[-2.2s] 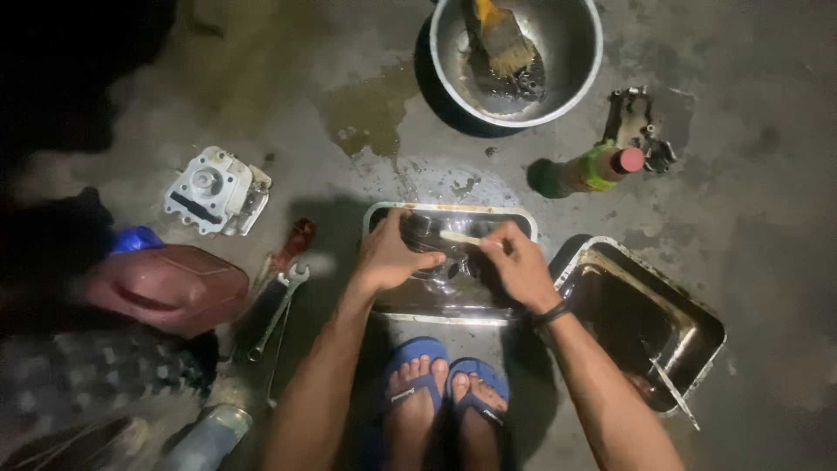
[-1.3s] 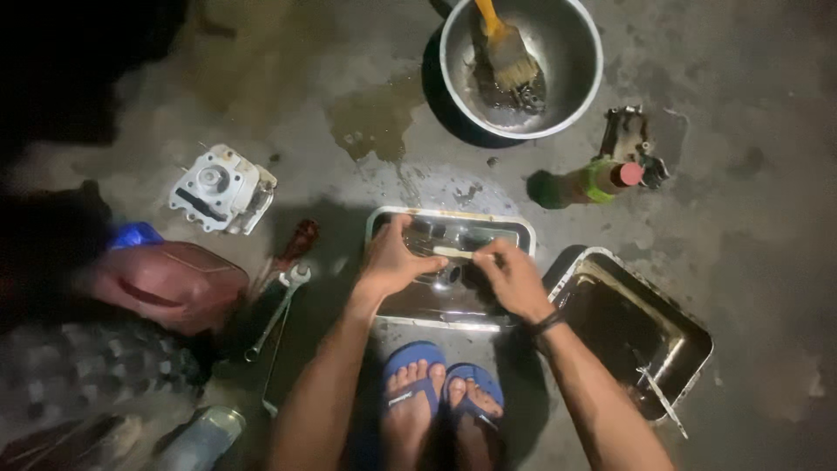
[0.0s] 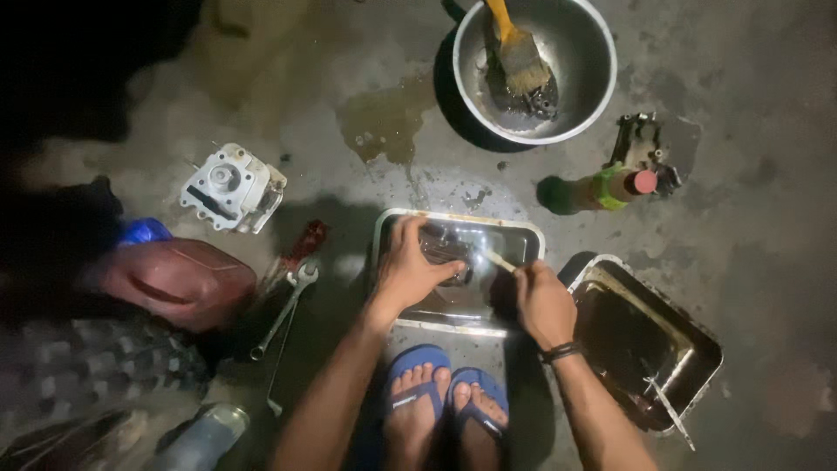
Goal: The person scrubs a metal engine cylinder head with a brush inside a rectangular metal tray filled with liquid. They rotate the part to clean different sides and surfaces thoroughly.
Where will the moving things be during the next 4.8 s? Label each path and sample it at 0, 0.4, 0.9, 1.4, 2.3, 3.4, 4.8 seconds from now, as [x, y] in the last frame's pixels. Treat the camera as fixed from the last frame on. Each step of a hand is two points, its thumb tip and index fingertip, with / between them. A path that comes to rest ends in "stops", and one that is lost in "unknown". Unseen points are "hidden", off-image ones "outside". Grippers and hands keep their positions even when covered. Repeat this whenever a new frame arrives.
dark finned metal engine cylinder: [442, 253] [454, 263] [460, 277] [462, 277] [463, 276] [463, 276] [435, 272]
cream toothbrush: [505, 264] [526, 262] [504, 278] [496, 277] [495, 275] [490, 265] [481, 292]
left hand: [463, 270]/[426, 223] [477, 283]/[455, 231] [478, 314]/[472, 240] [477, 314]/[471, 243] [475, 314]/[471, 242] [475, 313]/[466, 235] [427, 304]/[439, 248]
right hand: [518, 274]/[524, 279] [541, 271]/[539, 275] [515, 281]/[518, 285] [504, 281]/[508, 290] [504, 276]/[510, 286] [499, 264]/[503, 274] [500, 295]/[505, 294]

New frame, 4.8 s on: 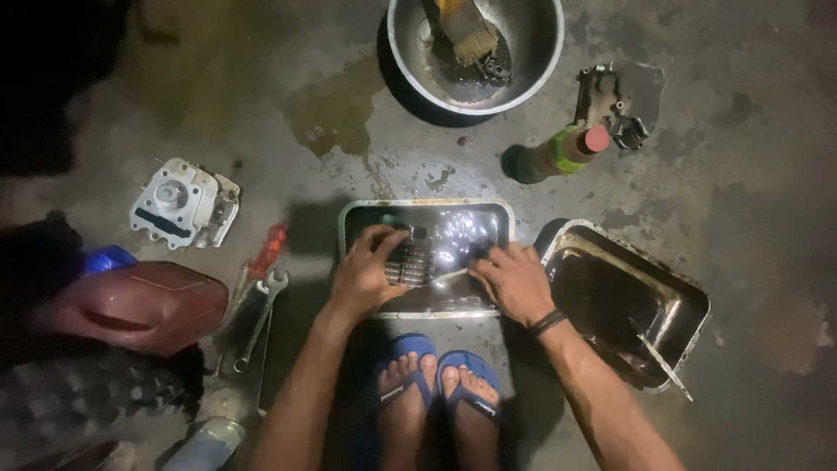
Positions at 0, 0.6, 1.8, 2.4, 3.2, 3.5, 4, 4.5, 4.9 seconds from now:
cream toothbrush: [458, 273] [454, 260] stops
left hand: [403, 293]/[406, 236] [408, 293]/[406, 233] [413, 288]/[409, 237] stops
right hand: [477, 274]/[482, 272] [480, 262]/[486, 262] [435, 281]/[445, 283] [435, 281]/[439, 287] [432, 271]/[431, 273] [430, 272]/[429, 275] [442, 286]/[437, 280] [439, 279]/[430, 277] [437, 283]/[430, 288]

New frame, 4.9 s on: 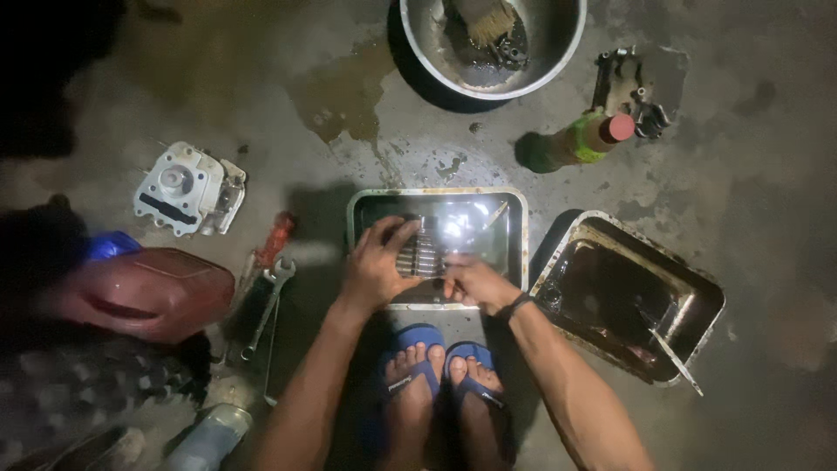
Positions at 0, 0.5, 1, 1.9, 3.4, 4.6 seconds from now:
dark finned metal engine cylinder: [416, 251] [420, 250] [421, 248] [406, 237] stops
cream toothbrush: [488, 224] [488, 224] [488, 224] hidden [458, 254] [451, 246]
left hand: [426, 276]/[417, 224] [425, 274]/[416, 222] [432, 277]/[417, 222] [415, 272]/[398, 214] [406, 275]/[399, 214] [408, 274]/[399, 215]
right hand: [446, 273]/[438, 278] [461, 243]/[452, 258] [471, 250]/[475, 233] [486, 249]/[481, 247] [471, 264]/[451, 250] [462, 258]/[446, 240]

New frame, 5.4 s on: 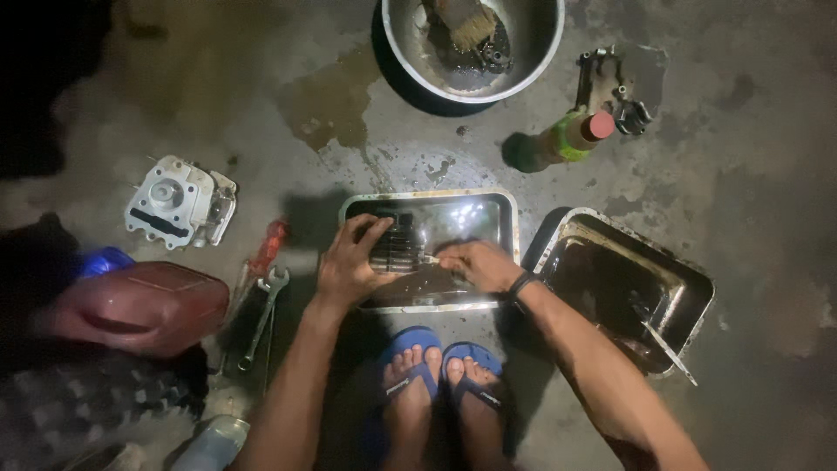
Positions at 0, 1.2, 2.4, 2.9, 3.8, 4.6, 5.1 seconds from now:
cream toothbrush: [439, 260] [438, 249] [454, 241] [473, 249] [451, 249] [446, 251] [457, 244]
left hand: [401, 276]/[390, 219] [403, 272]/[389, 220] [400, 281]/[389, 222] [410, 254]/[370, 206] [405, 247]/[359, 228] stops
right hand: [441, 266]/[433, 264] [442, 256]/[458, 263] [460, 252]/[467, 250] [480, 257]/[480, 265] [460, 253]/[460, 262] [453, 256]/[453, 260] [469, 251]/[474, 265]

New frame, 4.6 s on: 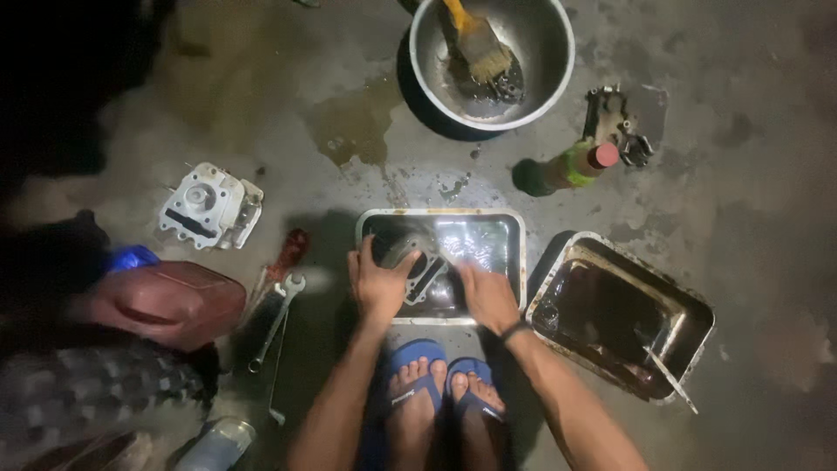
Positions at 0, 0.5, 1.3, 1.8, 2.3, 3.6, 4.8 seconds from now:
dark finned metal engine cylinder: [412, 264] [408, 262] [408, 261] [409, 254] [410, 248] [410, 247] [403, 247]
cream toothbrush: [455, 266] [465, 260] [457, 262] [485, 264] [455, 264] [454, 262] [493, 259]
left hand: [417, 255]/[374, 236] [418, 253]/[371, 234] [416, 253]/[371, 238] [430, 255]/[379, 228] [433, 255]/[379, 225] [436, 259]/[381, 228] [426, 253]/[375, 224]
right hand: [462, 270]/[460, 275] [477, 267]/[480, 282] [464, 269]/[462, 274] [491, 279]/[505, 265] [476, 293]/[463, 270] [468, 293]/[469, 271] [494, 277]/[487, 278]

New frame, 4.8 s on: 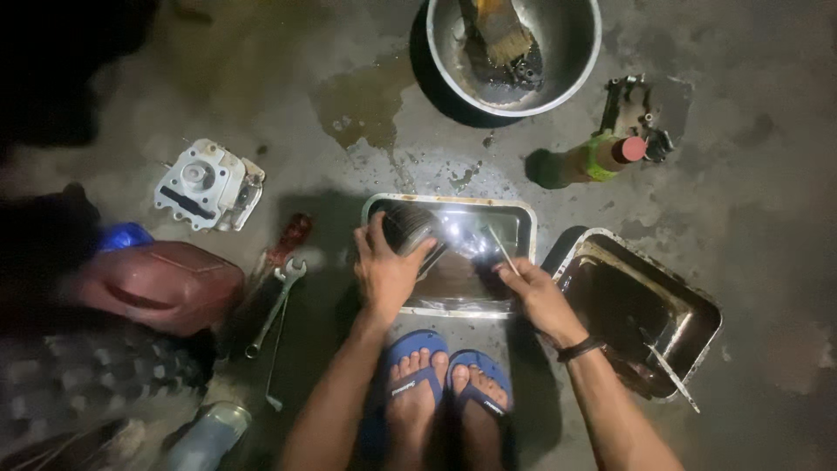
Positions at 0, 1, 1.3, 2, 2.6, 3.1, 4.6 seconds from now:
cream toothbrush: [504, 253] [464, 268] [496, 261] [471, 238] [461, 240] [453, 244] [461, 265]
left hand: [434, 244]/[382, 212] [401, 226]/[361, 218] [419, 241]/[383, 231] [418, 226]/[379, 231] [422, 224]/[377, 224] [418, 227]/[374, 227] [422, 246]/[373, 218]
right hand: [504, 271]/[496, 271] [478, 283]/[481, 277] [516, 277]/[512, 263] [481, 242]/[480, 245] [459, 248]/[467, 244] [450, 254]/[465, 268] [491, 282]/[479, 277]

